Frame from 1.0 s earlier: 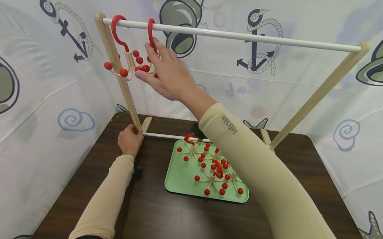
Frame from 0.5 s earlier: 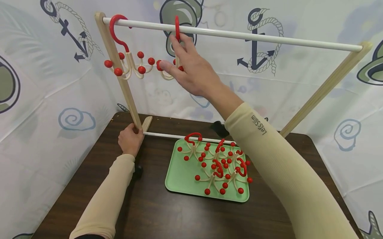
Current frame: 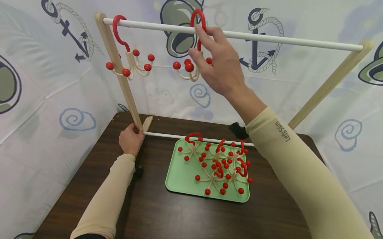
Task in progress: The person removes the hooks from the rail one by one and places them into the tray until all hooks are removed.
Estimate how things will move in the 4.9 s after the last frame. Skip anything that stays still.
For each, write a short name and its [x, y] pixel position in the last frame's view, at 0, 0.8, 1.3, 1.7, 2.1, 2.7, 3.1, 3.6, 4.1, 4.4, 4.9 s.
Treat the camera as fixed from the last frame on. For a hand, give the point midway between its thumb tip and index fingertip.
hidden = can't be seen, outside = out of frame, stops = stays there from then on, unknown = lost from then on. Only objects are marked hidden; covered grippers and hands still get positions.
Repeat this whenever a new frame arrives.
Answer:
cream multi-prong hanger with red hook and ball tips: [196, 54] [203, 112] [182, 152] [182, 162] [186, 163] stops
right hand: [188, 40] [190, 100] [171, 146] [174, 155] [178, 158] [183, 163] [182, 169] [165, 162] [134, 102] [113, 71] [103, 57]

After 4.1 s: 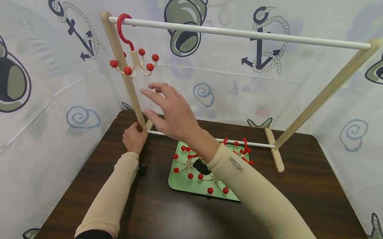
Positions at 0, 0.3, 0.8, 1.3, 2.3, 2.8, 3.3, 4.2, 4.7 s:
cream multi-prong hanger with red hook and ball tips: [133, 52] [133, 52] [130, 52] [139, 53] [201, 95] [187, 169] [183, 178] [186, 176] [186, 176]
right hand: [139, 101] [118, 69] [108, 56] [120, 46] [189, 81] [180, 164] [180, 177] [182, 177] [197, 187]

